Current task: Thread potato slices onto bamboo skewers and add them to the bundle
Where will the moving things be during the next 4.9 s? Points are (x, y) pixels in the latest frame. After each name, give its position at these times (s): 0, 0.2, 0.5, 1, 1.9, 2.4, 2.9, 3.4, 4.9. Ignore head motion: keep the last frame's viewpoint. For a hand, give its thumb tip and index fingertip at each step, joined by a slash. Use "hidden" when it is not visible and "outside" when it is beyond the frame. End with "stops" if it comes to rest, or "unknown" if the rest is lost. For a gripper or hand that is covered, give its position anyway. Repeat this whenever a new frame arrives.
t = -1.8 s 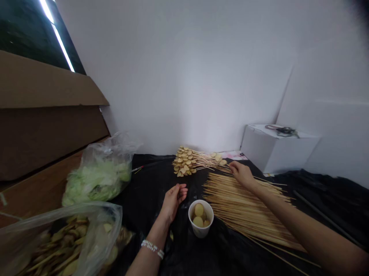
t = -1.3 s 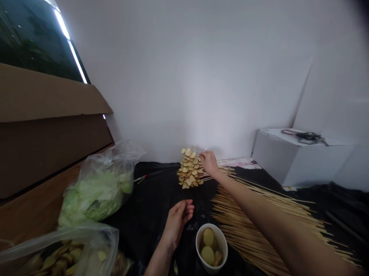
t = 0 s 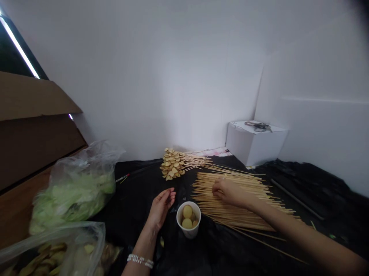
bare bamboo skewer: (270, 246) (270, 246) (270, 246) (266, 232) hidden hidden hidden hidden hidden
left hand: (172, 191)/(173, 189) (172, 192)/(174, 189) (173, 191)/(174, 188) (173, 191)/(174, 188) (170, 192)/(172, 188) (170, 191)/(172, 188) (170, 191)/(172, 188) (173, 190)/(175, 188) (190, 213)/(195, 216)
right hand: (216, 192)/(215, 197) (224, 200)/(222, 205) (245, 215)/(244, 220) (257, 230)/(255, 236) (222, 192)/(221, 198) (220, 192)/(218, 194) (217, 188)/(217, 191) (211, 204)/(206, 202) (210, 203)/(207, 202)

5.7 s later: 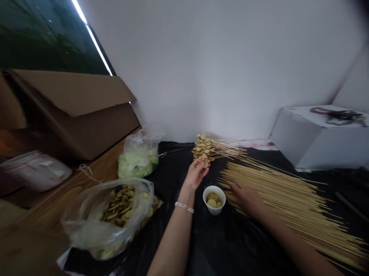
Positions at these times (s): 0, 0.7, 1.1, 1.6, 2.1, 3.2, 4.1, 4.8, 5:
bamboo skewer: hidden (257, 164) (236, 174) (234, 180) (235, 181) (234, 183) stops
round potato slice: (203, 163) (213, 175) (209, 171) (209, 169) (209, 169) stops
left hand: (206, 163)/(203, 163) (215, 172)/(214, 171) (210, 170)/(209, 167) (208, 169)/(207, 166) (208, 168)/(207, 167) (210, 171)/(208, 169) (211, 169)/(211, 171) stops
right hand: (234, 192)/(230, 190) (252, 169)/(248, 164) (229, 174)/(223, 168) (231, 180)/(221, 173) (230, 181)/(222, 174) (231, 184)/(222, 179) (231, 181)/(227, 184) stops

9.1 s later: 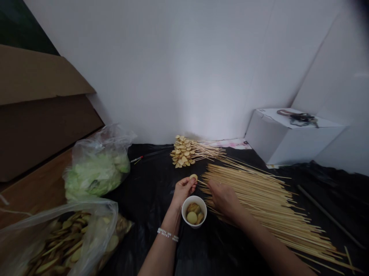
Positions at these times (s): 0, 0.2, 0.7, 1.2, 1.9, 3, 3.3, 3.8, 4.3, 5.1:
left hand: (196, 179)/(196, 181) (196, 179)/(196, 180) (197, 180)/(197, 181) (198, 180)/(198, 181) (199, 179)/(198, 181) (189, 172)/(191, 174) (184, 174)/(187, 175) (199, 219)/(201, 224) unknown

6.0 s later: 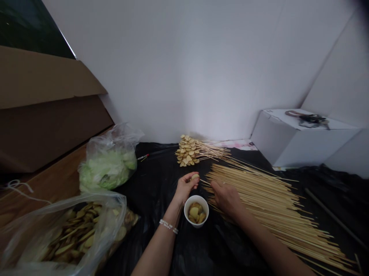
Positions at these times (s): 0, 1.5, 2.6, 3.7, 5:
right hand: (217, 189)/(213, 191) (215, 189)/(210, 188) (215, 192)/(204, 182) stops

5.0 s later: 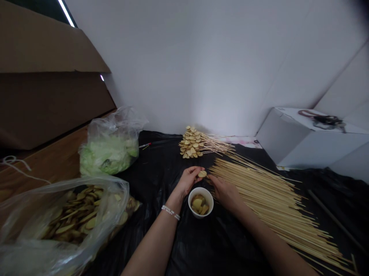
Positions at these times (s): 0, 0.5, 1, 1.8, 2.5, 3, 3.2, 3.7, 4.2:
left hand: (202, 168)/(204, 169) (203, 168)/(204, 169) (203, 168)/(204, 169) (203, 168)/(204, 169) (202, 168)/(204, 169) (203, 168)/(204, 169) (203, 168)/(204, 169) (192, 161)/(203, 166) (203, 169)/(202, 169)

